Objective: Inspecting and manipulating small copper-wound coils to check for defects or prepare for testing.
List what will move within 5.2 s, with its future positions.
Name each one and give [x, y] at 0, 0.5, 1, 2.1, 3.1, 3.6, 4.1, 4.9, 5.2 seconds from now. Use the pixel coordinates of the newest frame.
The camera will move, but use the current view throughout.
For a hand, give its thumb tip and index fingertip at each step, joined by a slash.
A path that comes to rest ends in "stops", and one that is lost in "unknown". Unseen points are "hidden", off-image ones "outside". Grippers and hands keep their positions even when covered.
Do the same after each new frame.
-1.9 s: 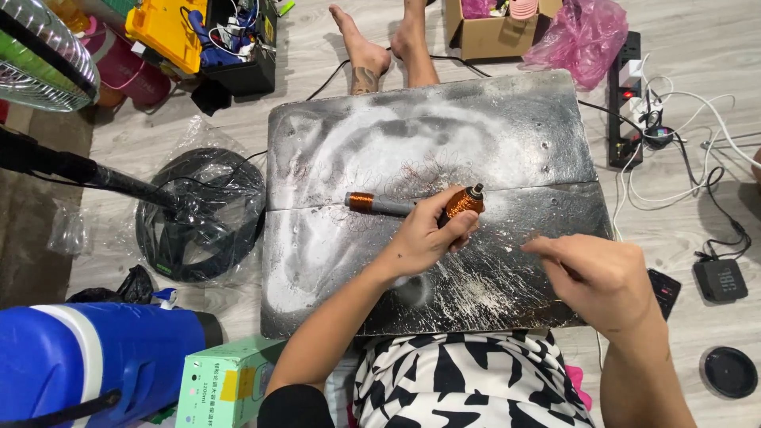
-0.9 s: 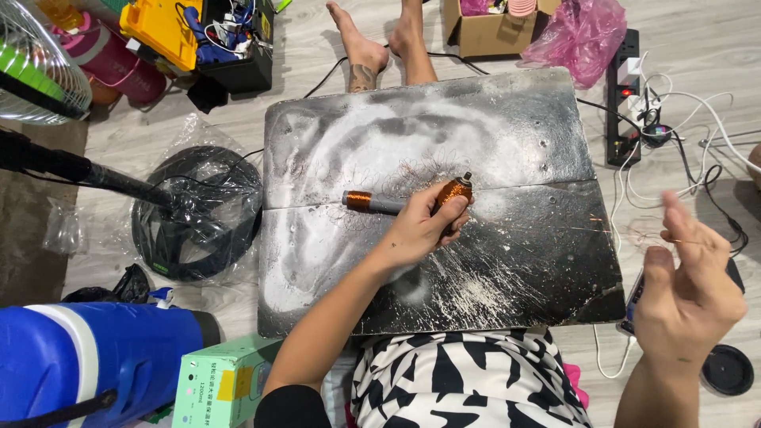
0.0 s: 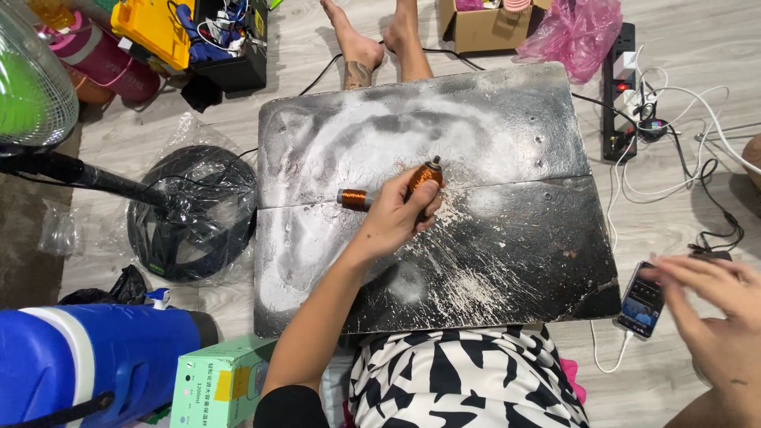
copper-wound motor armature: [424, 183] [460, 211] [470, 220] [456, 207] [449, 198] [344, 173] [231, 204] [298, 249] [393, 236]
left hand: [436, 182]/[440, 195] [476, 215]/[470, 227] [483, 223]/[477, 234] [472, 208]/[468, 223] [464, 202]/[466, 211] [357, 167]/[368, 169] [222, 186]/[243, 187] [312, 252]/[316, 244] [415, 241]/[417, 222]
right hand: [664, 284]/[659, 265] [638, 274]/[640, 267] [501, 251]/[497, 236] [508, 229]/[512, 234] [500, 300]/[493, 288] [698, 384]/[698, 367] unknown

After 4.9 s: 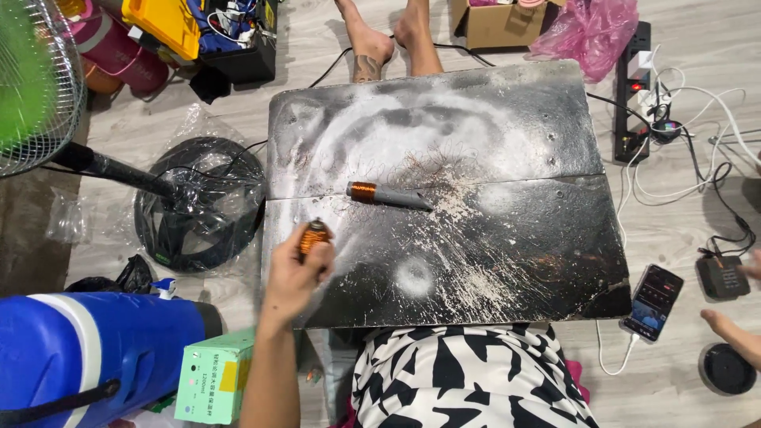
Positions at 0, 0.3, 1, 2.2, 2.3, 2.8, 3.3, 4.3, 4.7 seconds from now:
copper-wound motor armature: [314, 243] [411, 233] [437, 242] [454, 242] [463, 259] [452, 225] [455, 235] [447, 175] [444, 178]
left hand: [327, 246]/[332, 239] [433, 238]/[435, 220] [459, 253]/[449, 241] [464, 259]/[441, 259] [468, 274]/[443, 274] [458, 241]/[448, 234] [464, 257]/[453, 243] [464, 177]/[458, 193] [456, 176]/[460, 180]
right hand: [702, 313]/[716, 292] [546, 313]/[551, 277] [507, 275]/[500, 274] [483, 248]/[472, 237] [480, 237]/[472, 233] [480, 255]/[478, 251] [485, 229]/[478, 223] [489, 198]/[479, 191] [499, 209]/[491, 206]

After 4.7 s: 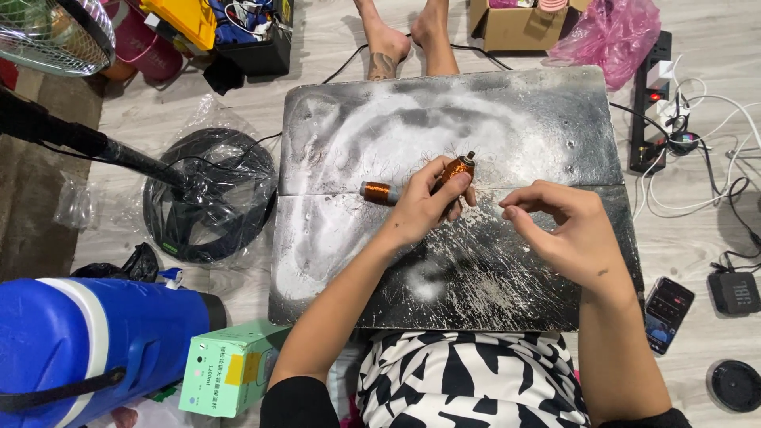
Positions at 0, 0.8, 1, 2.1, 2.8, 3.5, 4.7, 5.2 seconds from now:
copper-wound motor armature: [454, 177] [422, 171] [408, 162] [342, 141] [373, 148] [325, 136] [236, 145] [235, 156]
left hand: [467, 176]/[470, 179] [439, 162]/[441, 169] [426, 154]/[427, 160] [342, 125]/[355, 128] [385, 137]/[393, 141] [324, 116]/[330, 114] [216, 114]/[233, 121] [214, 126]/[232, 132]
right hand: [511, 212]/[503, 208] [543, 213]/[526, 189] [549, 238]/[534, 208] [636, 245]/[616, 242] [529, 264]/[526, 240] [533, 273]/[524, 270] unknown

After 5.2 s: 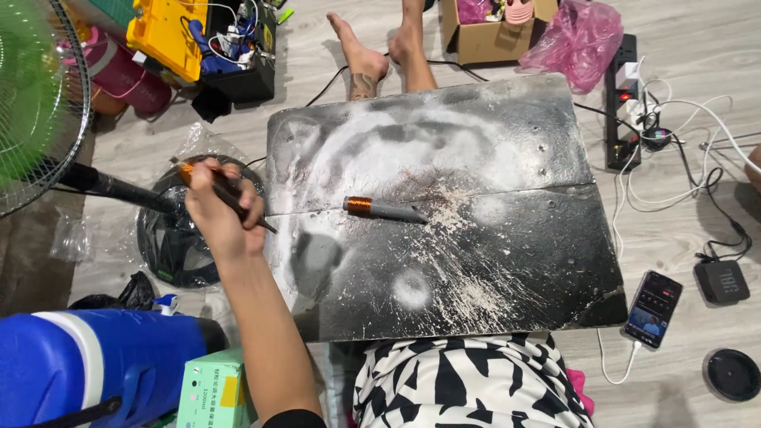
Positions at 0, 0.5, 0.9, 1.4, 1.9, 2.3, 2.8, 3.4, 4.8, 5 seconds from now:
copper-wound motor armature: [214, 188] [304, 203] [362, 197] [386, 197] [393, 197] [397, 205] [405, 207] [407, 207] [431, 211] [432, 212]
left hand: [192, 161]/[210, 165] [325, 198]/[329, 197] [384, 191]/[392, 196] [405, 190]/[410, 198] [413, 191]/[417, 202] [418, 200]/[418, 210] [426, 200]/[425, 212] [430, 202]/[434, 210] [458, 209]/[452, 219] [460, 207]/[457, 217]

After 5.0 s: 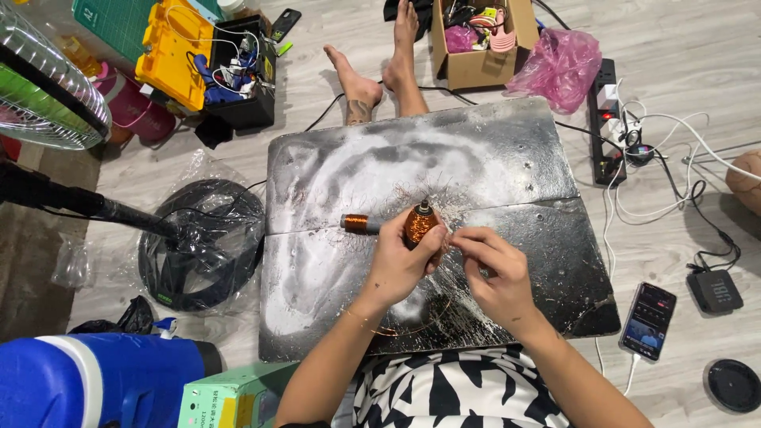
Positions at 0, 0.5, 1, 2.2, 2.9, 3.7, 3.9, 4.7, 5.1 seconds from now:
copper-wound motor armature: [421, 228] [420, 229] [423, 241] [408, 231] [419, 239] [418, 236] [415, 234] [416, 237] [392, 228]
left hand: [446, 223]/[445, 232] [447, 221]/[444, 233] [448, 234]/[443, 242] [431, 228]/[430, 231] [441, 240]/[437, 243] [436, 238]/[434, 246] [433, 234]/[431, 245] [437, 239]/[434, 248] [415, 228]/[409, 239]
right hand: [469, 247]/[449, 241] [452, 263]/[461, 233] [450, 249]/[454, 233] [456, 243]/[451, 243] [468, 245]/[449, 259] [451, 254]/[454, 249] [454, 250]/[452, 242] [458, 257]/[458, 252] [477, 264]/[457, 248]

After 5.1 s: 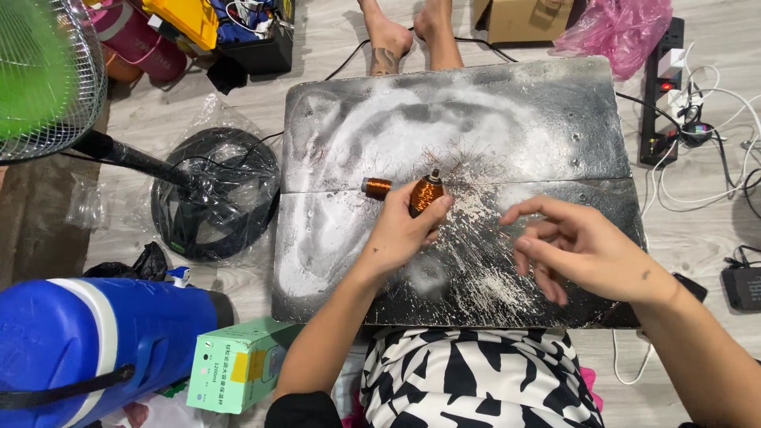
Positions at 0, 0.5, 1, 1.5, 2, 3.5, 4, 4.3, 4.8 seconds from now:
copper-wound motor armature: [426, 197] [411, 200] [406, 200] [407, 202] [403, 199] [390, 198] [392, 201] stops
left hand: [451, 198]/[443, 210] [436, 202]/[431, 209] [429, 206]/[428, 206] [430, 207]/[432, 205] [427, 204]/[427, 206] [413, 197]/[411, 203] [418, 201]/[415, 205] stops
right hand: [523, 245]/[500, 224] [606, 273]/[576, 283] [635, 245]/[615, 249] [623, 219]/[604, 218] [621, 208]/[593, 206] [603, 219]/[602, 192] [628, 209]/[622, 160] [687, 201]/[663, 203] [665, 219]/[664, 238]

